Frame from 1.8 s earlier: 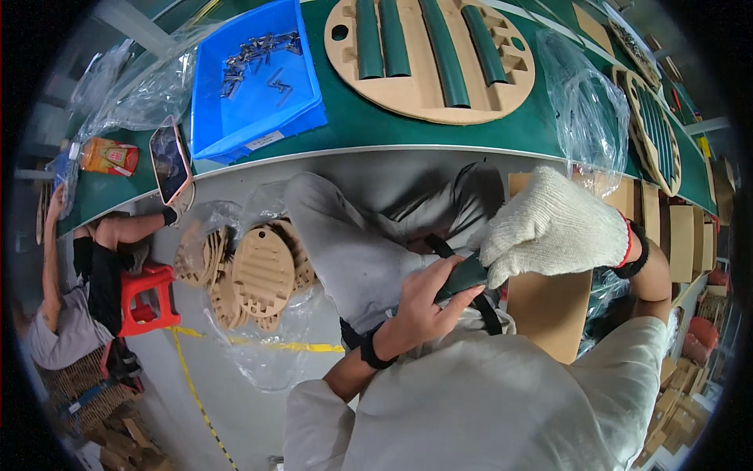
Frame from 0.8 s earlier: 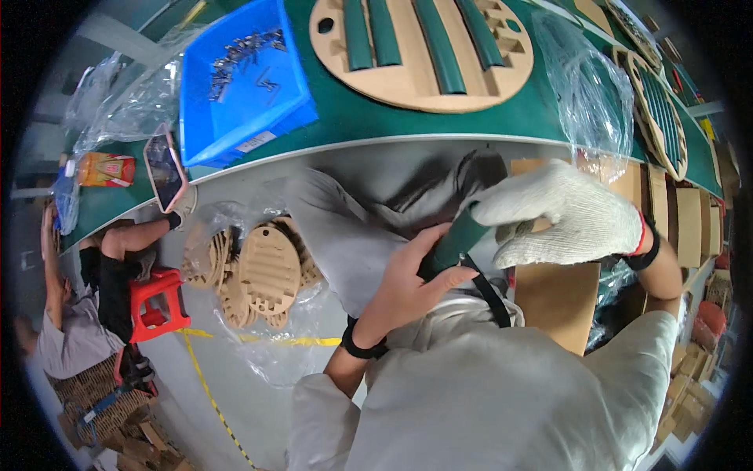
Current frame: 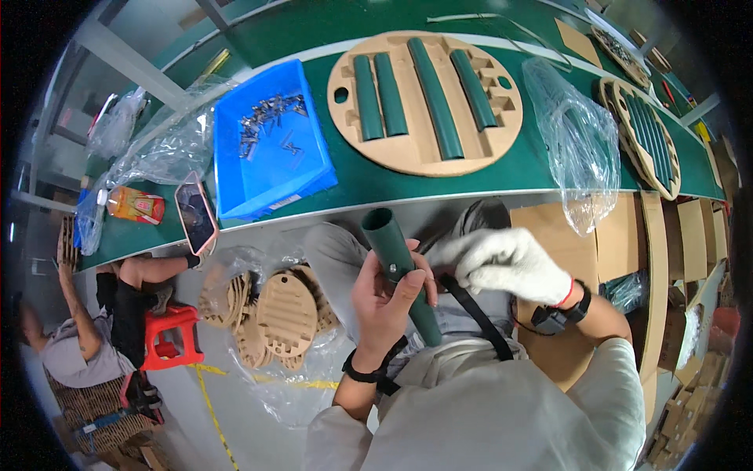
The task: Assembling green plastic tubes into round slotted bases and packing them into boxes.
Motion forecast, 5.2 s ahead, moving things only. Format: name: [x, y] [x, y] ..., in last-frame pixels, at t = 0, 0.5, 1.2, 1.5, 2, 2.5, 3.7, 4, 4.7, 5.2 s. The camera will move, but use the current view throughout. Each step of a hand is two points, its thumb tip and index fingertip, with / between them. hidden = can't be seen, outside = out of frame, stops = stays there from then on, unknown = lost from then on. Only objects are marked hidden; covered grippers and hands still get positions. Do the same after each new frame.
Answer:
long green plastic tube: [404, 279] [402, 244] [400, 285] [414, 283] [410, 289] [415, 290] [493, 102] [483, 90] [466, 94] [458, 90]
left hand: [420, 275]/[412, 244] [361, 221]/[383, 189] [423, 278]/[406, 256] [425, 272]/[414, 256] [406, 267]/[403, 258] [406, 266]/[406, 257] [446, 263]/[443, 234] [437, 261]/[441, 247] [457, 274]/[460, 268] [481, 297]/[477, 290]
right hand: [473, 279]/[457, 267] [454, 321]/[430, 303] [572, 229]/[440, 266] [584, 238]/[443, 270] [517, 246]/[491, 238] [510, 260]/[487, 241] [507, 122]/[492, 135] [508, 119]/[487, 124] [472, 113]/[485, 105] [472, 127]/[483, 120]

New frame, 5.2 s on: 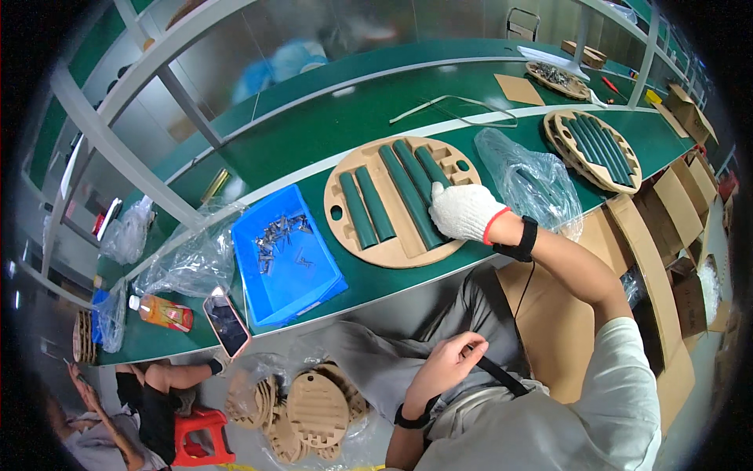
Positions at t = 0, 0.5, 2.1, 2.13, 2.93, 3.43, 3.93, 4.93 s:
long green plastic tube: [528, 182] [528, 182] [514, 350] [491, 364] [341, 391] [378, 363] [404, 359] [422, 358]
clear plastic bag: [529, 183] [529, 183] [475, 260] [478, 260] [409, 309] stops
small metal spring clip: hidden hidden hidden hidden [295, 252] [370, 338] [404, 329] hidden
left hand: [485, 347]/[481, 343] [463, 346]/[461, 343] [495, 398]/[451, 350] [489, 399]/[447, 352] [338, 386]/[342, 378] [403, 369]/[385, 357] [420, 369]/[398, 356] [436, 362]/[416, 351]
right hand: [441, 209]/[450, 199] [551, 207]/[544, 202] [640, 320]/[617, 311] [613, 327]/[583, 320] [301, 243]/[297, 242] [363, 328]/[353, 324] [400, 322]/[380, 306] [462, 320]/[428, 311]

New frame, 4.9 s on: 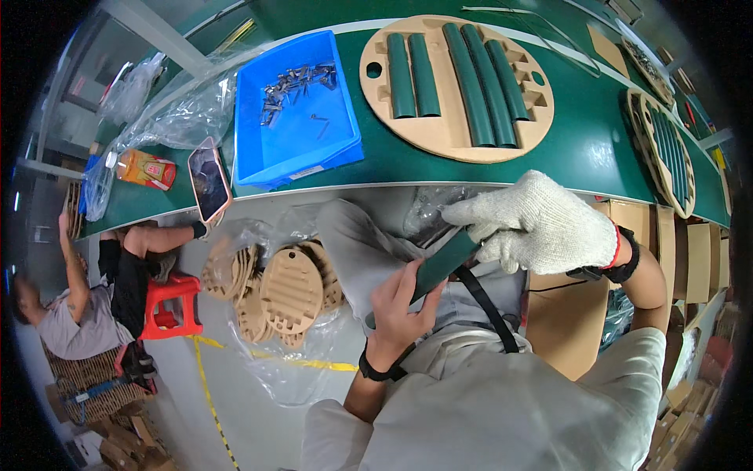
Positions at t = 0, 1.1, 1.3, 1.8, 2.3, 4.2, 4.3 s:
long green plastic tube: [429, 274] [417, 252] [415, 230] [487, 73] [466, 75] [457, 81] [457, 81]
left hand: [440, 282]/[422, 261] [431, 261]/[438, 240] [387, 224]/[437, 195] [459, 269]/[451, 268] [428, 306]/[437, 300] [461, 311]/[469, 292] [468, 306]/[473, 287]
right hand: [497, 249]/[461, 221] [523, 232]/[500, 196] [473, 329]/[462, 312] [524, 158]/[514, 156] [482, 103]/[494, 94] [490, 236]/[486, 213] [494, 230]/[490, 206]

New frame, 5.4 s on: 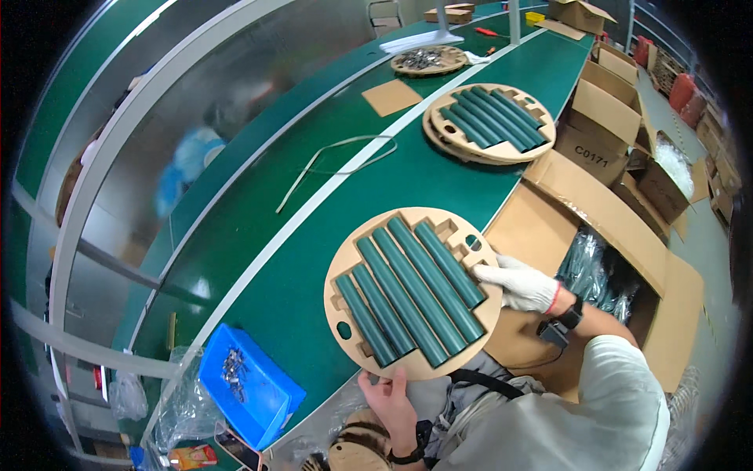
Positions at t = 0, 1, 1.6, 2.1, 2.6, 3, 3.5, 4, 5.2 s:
long green plastic tube: [435, 280] [487, 101] stops
long green plastic tube: [402, 301] [499, 111] stops
round slotted base with green tubes: [413, 293] [493, 108] stops
left hand: [400, 369]/[373, 360] [423, 379]/[420, 372] [487, 398]/[471, 405] [483, 402]/[466, 391] [466, 404]/[460, 401] [470, 403]/[457, 395] [477, 400]/[460, 386] stops
right hand: [474, 275]/[463, 264] [510, 134]/[513, 121] [542, 170]/[534, 162] [423, 369]/[401, 343] [428, 339]/[414, 322] [431, 341]/[420, 325] [431, 341]/[425, 330] [435, 346]/[428, 338] [437, 339]/[434, 327]

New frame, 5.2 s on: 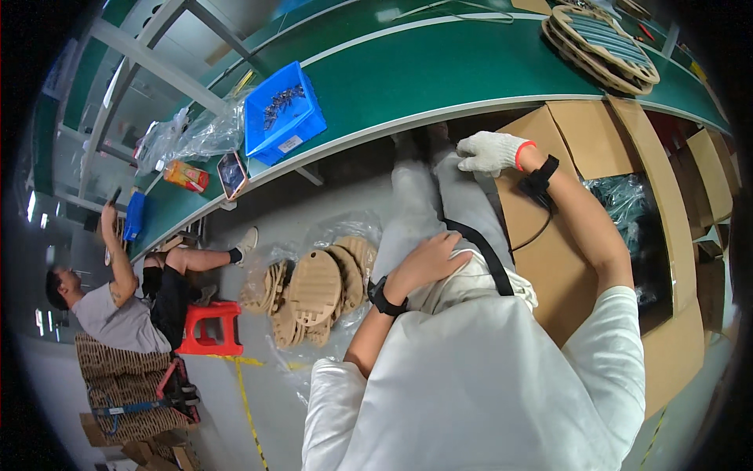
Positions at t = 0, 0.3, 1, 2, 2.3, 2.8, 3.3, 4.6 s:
empty round slotted base: [314, 287] [314, 287] [314, 287] [299, 298] [233, 321] [329, 107] [430, 93] [399, 85]
left hand: [469, 257]/[458, 236] [468, 258]/[458, 241] [469, 254]/[457, 237] [309, 325]/[310, 322] [274, 349]/[270, 342] [261, 185]/[250, 172] [322, 91]/[352, 91] [419, 137]/[408, 130]
right hand: [466, 166]/[470, 162] [466, 168]/[472, 164] [461, 198]/[453, 183] [478, 185]/[472, 172] [479, 191]/[476, 180] [485, 112]/[464, 124] [531, 125]/[529, 108] [481, 158]/[469, 160]

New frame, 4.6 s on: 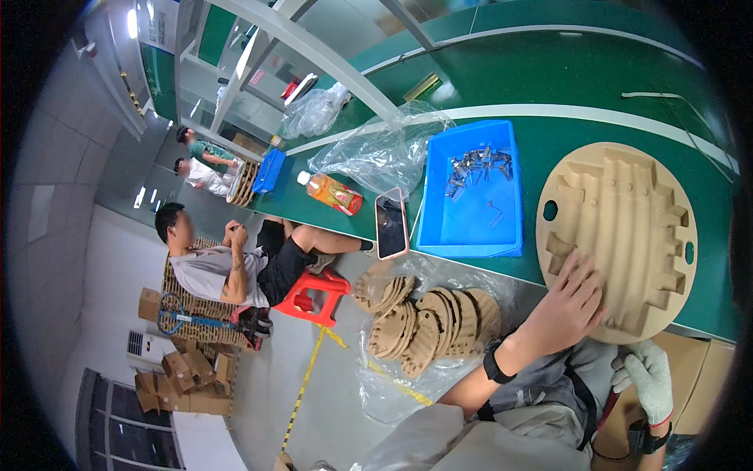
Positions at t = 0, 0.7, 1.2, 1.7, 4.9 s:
empty round slotted base: [616, 241] [612, 232] [601, 220] [601, 222] [617, 245]
left hand: [601, 310]/[596, 294] [604, 337]/[609, 299] [597, 332]/[601, 291] [597, 332]/[602, 291] [598, 464]/[652, 392]

